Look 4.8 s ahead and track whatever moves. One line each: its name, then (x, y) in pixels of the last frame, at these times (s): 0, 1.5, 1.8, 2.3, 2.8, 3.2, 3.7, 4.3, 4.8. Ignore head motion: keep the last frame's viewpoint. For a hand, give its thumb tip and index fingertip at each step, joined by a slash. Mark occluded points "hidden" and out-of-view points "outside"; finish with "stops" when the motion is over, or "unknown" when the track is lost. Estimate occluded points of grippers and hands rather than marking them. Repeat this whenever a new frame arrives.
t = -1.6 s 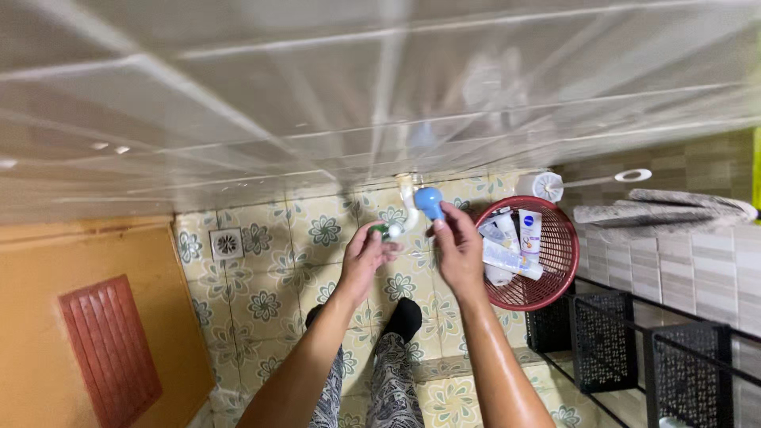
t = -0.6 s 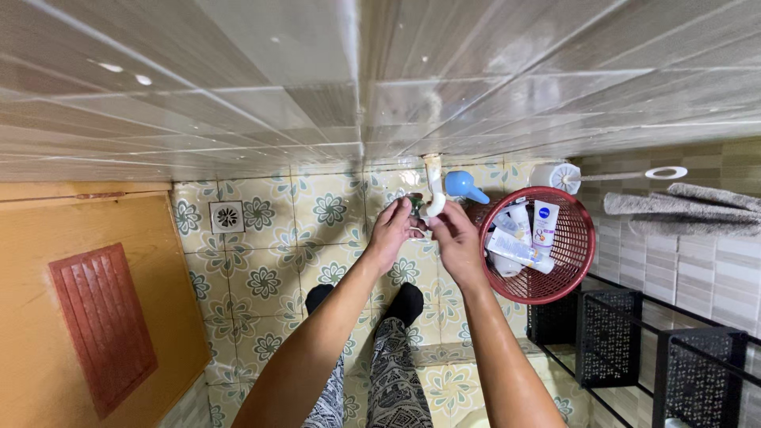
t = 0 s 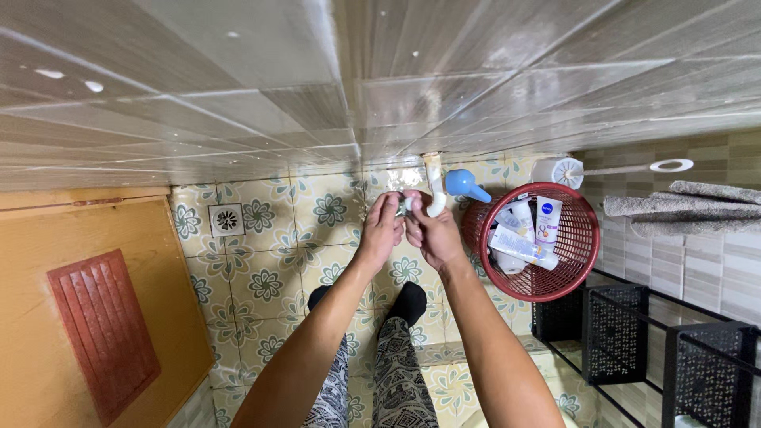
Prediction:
small green bottle with white cap: (402, 208) (412, 211) (413, 206) (418, 202) (407, 206) (406, 212) (415, 215) (424, 215) (412, 215)
left hand: (394, 199)/(405, 200) (401, 187)/(416, 206) (400, 196)/(418, 194) (407, 202)/(414, 188) (393, 199)/(408, 205) (392, 196)/(406, 219) (406, 199)/(420, 208) (427, 206)/(436, 203) (406, 195)/(412, 208)
right hand: (416, 203)/(405, 197) (419, 218)/(419, 207) (425, 213)/(418, 213) (419, 216)/(422, 209) (418, 209)/(421, 205) (416, 202)/(419, 213) (419, 207)/(419, 202) (447, 203)/(435, 200) (420, 214)/(419, 210)

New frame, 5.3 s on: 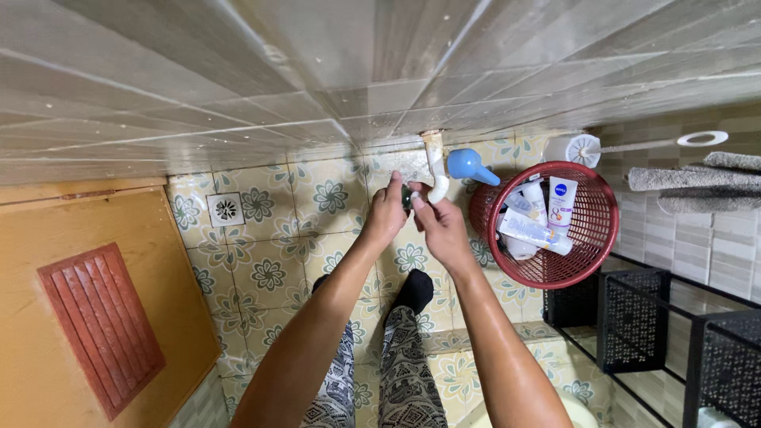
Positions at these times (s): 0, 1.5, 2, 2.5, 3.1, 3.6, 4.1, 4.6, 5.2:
small green bottle with white cap: (408, 199) (416, 191) (414, 195) (412, 198) (417, 194) (402, 188) (407, 197) (400, 184) (411, 197)
left hand: (395, 173)/(410, 196) (406, 186)/(417, 174) (405, 179)/(418, 185) (404, 175)/(415, 192) (408, 175)/(425, 193) (388, 181)/(408, 179) (392, 177)/(413, 184) (393, 183)/(402, 174) (401, 179)/(406, 200)
right hand: (415, 200)/(409, 186) (424, 195)/(418, 204) (418, 200)/(418, 194) (413, 205)/(413, 188) (433, 190)/(422, 189) (409, 198)/(411, 181) (421, 199)/(411, 196) (415, 193)/(407, 182) (420, 191)/(422, 178)

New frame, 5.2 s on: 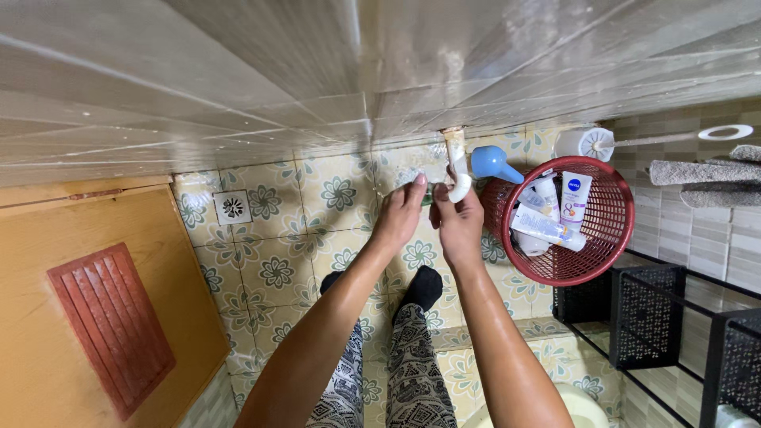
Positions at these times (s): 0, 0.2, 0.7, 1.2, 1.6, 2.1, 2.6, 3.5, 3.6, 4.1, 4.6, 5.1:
left hand: (418, 177)/(421, 198) (413, 176)/(427, 200) (436, 194)/(437, 180) (441, 212)/(436, 177) (432, 214)/(427, 172) (433, 207)/(426, 166) (441, 204)/(439, 173) (416, 174)/(440, 181) (419, 174)/(442, 179) (420, 174)/(444, 180) (433, 183)/(438, 186) (428, 186)/(440, 181)
right hand: (438, 190)/(439, 176) (437, 199)/(437, 182) (434, 197)/(439, 181) (442, 193)/(439, 182) (438, 190)/(433, 179) (438, 198)/(436, 182) (444, 199)/(431, 198) (429, 188)/(431, 186) (433, 189)/(427, 195) (429, 191)/(423, 208) (438, 196)/(433, 190) (446, 188)/(434, 193)

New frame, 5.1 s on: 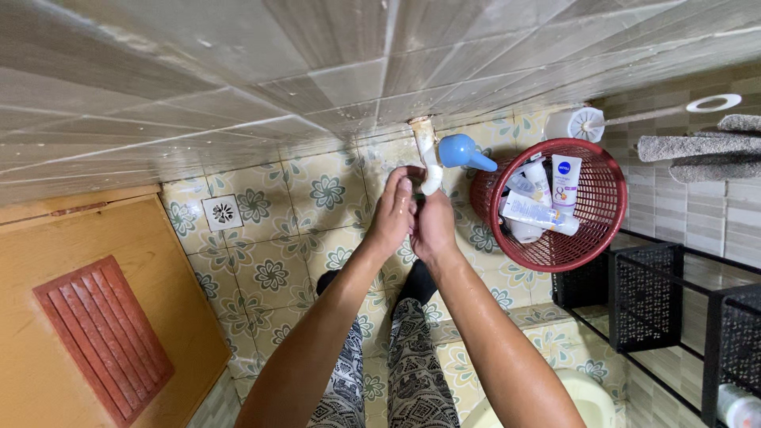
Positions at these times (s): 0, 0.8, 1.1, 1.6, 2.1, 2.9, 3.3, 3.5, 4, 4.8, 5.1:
small green bottle with white cap: (417, 193) hidden hidden (420, 178) (401, 186) (412, 189) (401, 189) (413, 190) (389, 210) (331, 352) hidden
left hand: (406, 177)/(419, 172) (401, 172)/(422, 177) (406, 170)/(419, 179) (419, 187)/(417, 164) (391, 171)/(404, 174) (417, 191)/(407, 176) (387, 166)/(402, 190) (416, 196)/(406, 180) (373, 197)/(385, 205) (354, 364)/(346, 307) unknown
right hand: (425, 178)/(413, 184) (412, 183)/(411, 184) (413, 190)/(409, 199) (432, 180)/(422, 176) (406, 183)/(405, 180) (426, 180)/(417, 182) (410, 193)/(406, 190) (431, 183)/(417, 197) (468, 184)/(504, 162) (376, 330)/(379, 292) unknown

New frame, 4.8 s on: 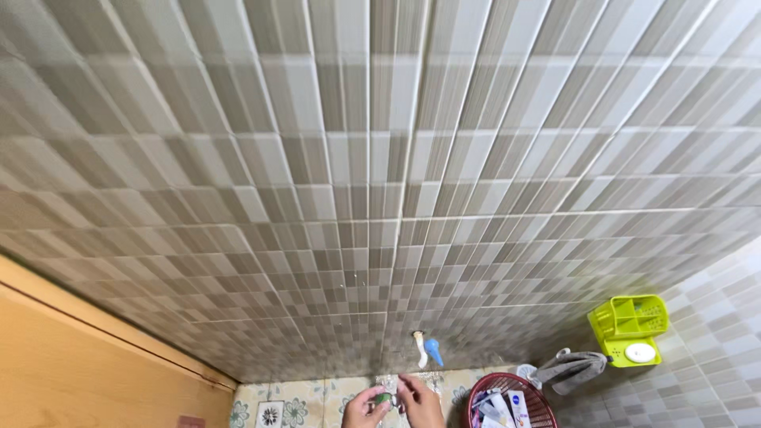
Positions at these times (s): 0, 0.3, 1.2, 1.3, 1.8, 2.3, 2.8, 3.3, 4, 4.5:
small green bottle with white cap: (384, 399) (397, 389) (404, 400) (406, 403) (406, 397) (410, 385) (417, 393) (412, 405) outside outside
left hand: (393, 399)/(391, 383) (388, 407)/(389, 377) (393, 403)/(399, 387) (401, 411)/(401, 389) (401, 394)/(406, 378) (406, 386)/(412, 375) (412, 397)/(416, 381) (407, 380)/(417, 397) (406, 412)/outside (393, 399)/(400, 424)
right hand: (401, 385)/(401, 380) (416, 388)/(410, 386) (417, 399)/(410, 393) (421, 389)/(411, 392) (422, 390)/(417, 386) (426, 381)/(417, 381) (429, 373)/(418, 387) (419, 415)/(419, 420) (418, 424)/(423, 427) (408, 414)/(409, 414)

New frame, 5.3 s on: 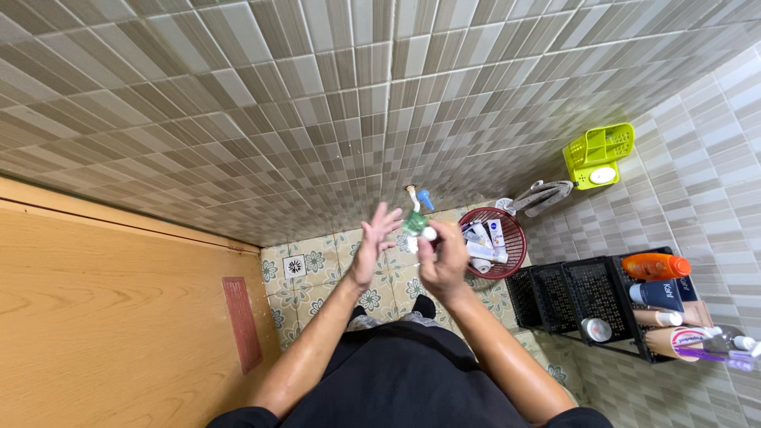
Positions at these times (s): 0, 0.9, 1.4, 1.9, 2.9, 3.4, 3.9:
small green bottle with white cap: (417, 225) (432, 241) (534, 241) (535, 201) (592, 240) (638, 346) (641, 372)
gray cloth: (541, 196) (541, 196) (541, 196) (548, 194) (577, 259) (622, 351) (592, 358)
left hand: (366, 223)/(385, 202) (442, 260)/(437, 228) (535, 254)/(535, 239) (538, 205)/(540, 201) (590, 239)/(594, 232) (636, 355)/(648, 340) (634, 366)/(639, 362)
right hand: (418, 236)/(424, 222) (439, 257)/(448, 242) (548, 257)/(550, 251) (555, 197)/(575, 197) (611, 264)/(612, 259) (663, 371)/(665, 362) (655, 386)/(668, 377)

